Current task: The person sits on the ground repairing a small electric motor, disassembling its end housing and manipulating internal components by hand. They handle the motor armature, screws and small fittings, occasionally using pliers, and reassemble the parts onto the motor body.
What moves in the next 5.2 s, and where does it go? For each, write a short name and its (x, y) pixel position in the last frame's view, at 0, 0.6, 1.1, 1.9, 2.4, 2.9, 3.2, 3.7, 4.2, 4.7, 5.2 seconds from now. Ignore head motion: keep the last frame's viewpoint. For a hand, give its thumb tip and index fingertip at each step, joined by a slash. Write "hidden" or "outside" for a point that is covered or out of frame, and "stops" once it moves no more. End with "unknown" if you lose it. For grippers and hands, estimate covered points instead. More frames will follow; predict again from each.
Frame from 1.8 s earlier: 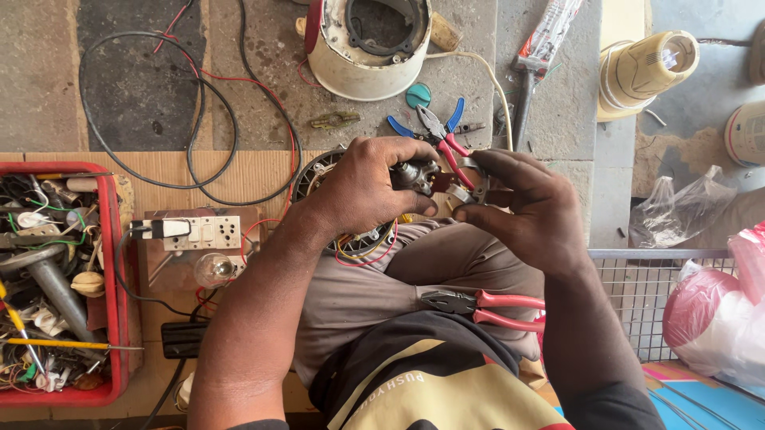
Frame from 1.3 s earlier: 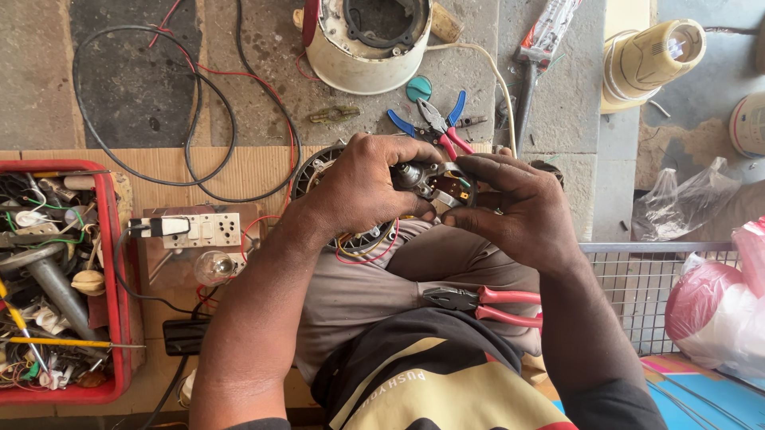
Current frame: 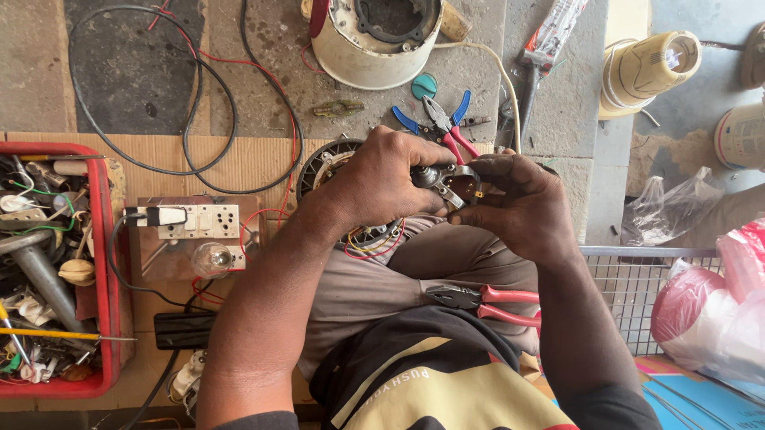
motor end bracket with brush holders: (442, 180) (443, 183) (481, 168) (514, 138) (532, 122) (479, 171) (455, 185) (448, 183) (445, 183) (444, 182) (440, 187)
left hand: (442, 210)/(458, 160) (446, 212)/(462, 163) (468, 182)/(493, 143) (534, 149)/(541, 107) (529, 146)/(530, 110) (479, 192)/(479, 171) (456, 205)/(477, 168) (445, 207)/(462, 171) (447, 209)/(467, 168) (440, 207)/(459, 165) (439, 211)/(465, 166)
right hand: (464, 215)/(473, 171) (464, 215)/(472, 175) (491, 200)/(502, 162) (544, 113)/(530, 115) (558, 101)/(540, 113) (512, 163)/(504, 157) (479, 214)/(485, 171) (470, 214)/(477, 172) (468, 214)/(476, 171) (465, 210)/(473, 166) (460, 220)/(469, 173)

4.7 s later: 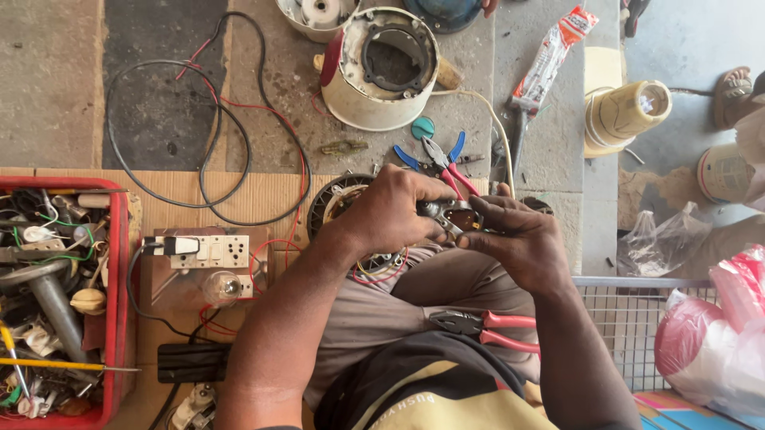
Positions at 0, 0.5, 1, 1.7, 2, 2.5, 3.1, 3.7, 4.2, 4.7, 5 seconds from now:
motor end bracket with brush holders: (443, 214) (439, 218) (439, 217) (437, 217) (435, 218) (429, 207) (401, 206) (428, 203) stops
small grey metal clamp frame: (460, 217) (457, 221) (457, 220) (455, 220) (452, 220) (444, 213) (415, 212) (445, 207) stops
left hand: (441, 236)/(457, 197) (439, 240)/(462, 198) (437, 243)/(462, 197) (445, 244)/(463, 199) (445, 244)/(457, 199) (441, 228)/(454, 194) (400, 224)/(418, 188) (429, 222)/(447, 184) (434, 221)/(447, 185) (433, 221)/(446, 187) (435, 228)/(447, 190)
right hand: (464, 240)/(470, 199) (460, 249)/(467, 206) (459, 243)/(465, 201) (457, 245)/(462, 207) (454, 244)/(457, 207) (442, 235)/(450, 199) (412, 233)/(420, 194) (451, 222)/(448, 187) (464, 219)/(457, 189) (459, 221)/(453, 188) (457, 223)/(455, 189)

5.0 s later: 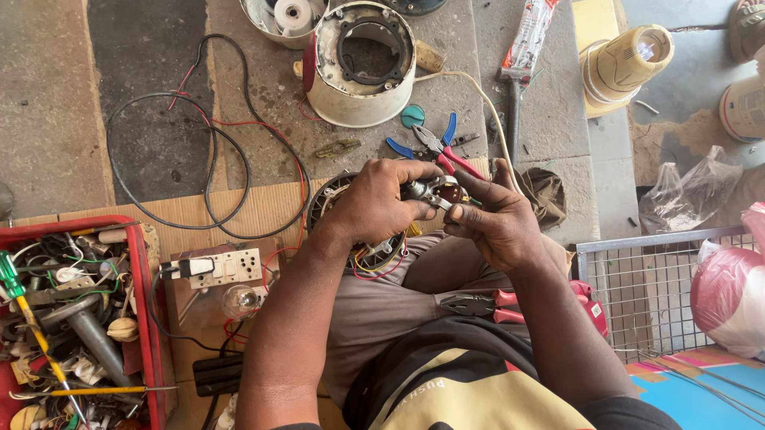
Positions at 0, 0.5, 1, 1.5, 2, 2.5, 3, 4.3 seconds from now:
motor end bracket with brush holders: (429, 192) (428, 192) (422, 191) (423, 192) (438, 205) (438, 207) (436, 211) (435, 215)
small grey metal clamp frame: (446, 191) (444, 192) (440, 192) (441, 193) (455, 208) (458, 212) (456, 215) (457, 219)
left hand: (435, 214)/(442, 174) (437, 214)/(442, 174) (431, 211)/(438, 177) (434, 214)/(439, 178) (443, 230)/(447, 185) (444, 233)/(445, 190) (441, 236)/(444, 194) (433, 241)/(441, 198)
right hand: (459, 206)/(453, 172) (453, 207)/(448, 174) (445, 208)/(446, 175) (447, 219)/(445, 176) (454, 241)/(456, 188) (461, 239)/(461, 191) (450, 239)/(456, 198) (454, 248)/(453, 204)

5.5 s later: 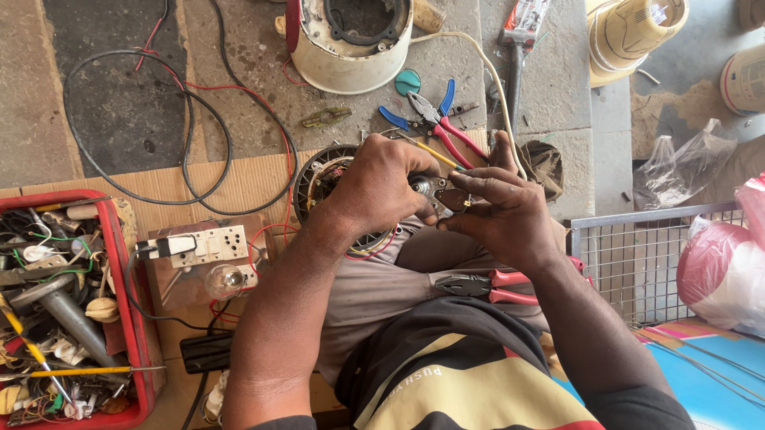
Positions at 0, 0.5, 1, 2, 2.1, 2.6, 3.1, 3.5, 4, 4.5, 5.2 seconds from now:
motor end bracket with brush holders: (432, 192) (428, 187) (423, 188) (402, 192) (400, 194) (397, 181) (409, 161) (429, 144) (452, 125) (454, 116) (443, 144)
small grey metal clamp frame: (452, 198) (448, 194) hidden hidden hidden (414, 180) (426, 159) (449, 135) (472, 111) (497, 89) (490, 137)
left hand: (431, 217)/(439, 173) (427, 213)/(435, 171) (416, 200)/(430, 165) (395, 181)/(397, 164) (393, 180)/(397, 167) (394, 166)/(404, 155) (403, 142)/(412, 142) (441, 133)/(443, 133) (459, 100)/(459, 100) (458, 83)/(453, 100) (478, 55)/(461, 88)
right hand: (452, 223)/(452, 183) (445, 220)/(449, 179) (426, 217)/(427, 181) (394, 217)/(395, 171) (394, 218)/(396, 168) (398, 211)/(411, 153) (463, 172)/(442, 147) (465, 154)/(456, 131) (454, 92)/(450, 70) (461, 92)/(459, 70) (452, 88)/(451, 63)

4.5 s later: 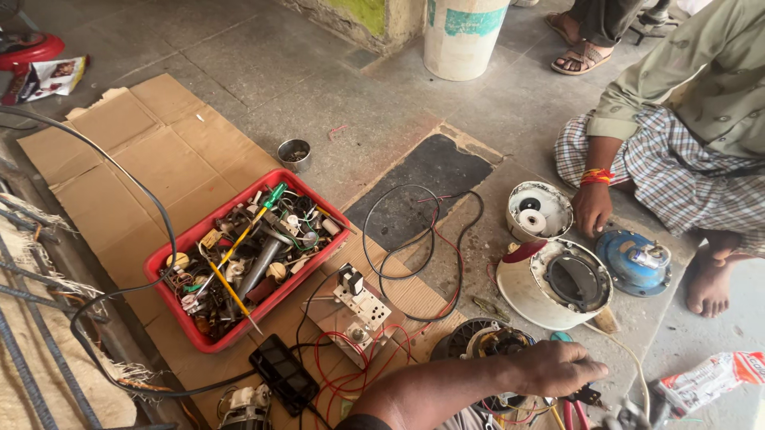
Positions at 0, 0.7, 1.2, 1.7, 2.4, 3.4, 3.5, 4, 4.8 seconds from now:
motor end bracket with brush holders: (586, 395) (579, 394) (573, 393) (565, 387) (562, 388) (556, 416) (554, 417) (552, 427) (554, 425)
small grey metal clamp frame: (630, 416) outside outside outside outside outside outside outside hidden
left hand: (608, 374)/(590, 384) (639, 370)/(604, 382) (587, 365)/(560, 395) (562, 350)/(546, 379) (555, 348)/(541, 371) (479, 353)/(468, 342) (476, 374)/(459, 363) (489, 382)/(462, 382) (435, 358)/(442, 365)
right hand: (595, 388)/(601, 372) (592, 377)/(599, 362) outside outside outside outside outside outside outside

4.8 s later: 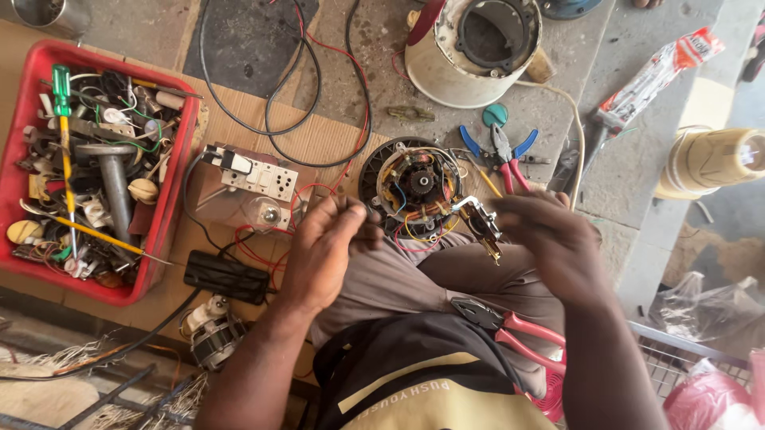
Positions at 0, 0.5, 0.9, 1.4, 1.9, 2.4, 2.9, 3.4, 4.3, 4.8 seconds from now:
small dark motor fitting: hidden hidden hidden hidden (357, 300) (321, 165) (322, 150) (323, 133) stops
left hand: (358, 205)/(369, 208) (416, 214)/(426, 206) (431, 211)/(439, 216) (377, 197)/(385, 199) (364, 263)/(373, 277) (334, 166)/(336, 162) (326, 130)/(321, 139) (198, 75)/(211, 75) (223, 160)/(227, 164) (233, 159)/(233, 172)
right hand: (515, 229)/(502, 213) (450, 189)/(445, 188) (450, 193)/(446, 188) (419, 181)/(424, 178) (478, 296)/(471, 272) (625, 246)/(609, 241) (611, 240)/(594, 231) (491, 131)/(485, 130) (537, 181)/(526, 184) (546, 196)/(532, 203)

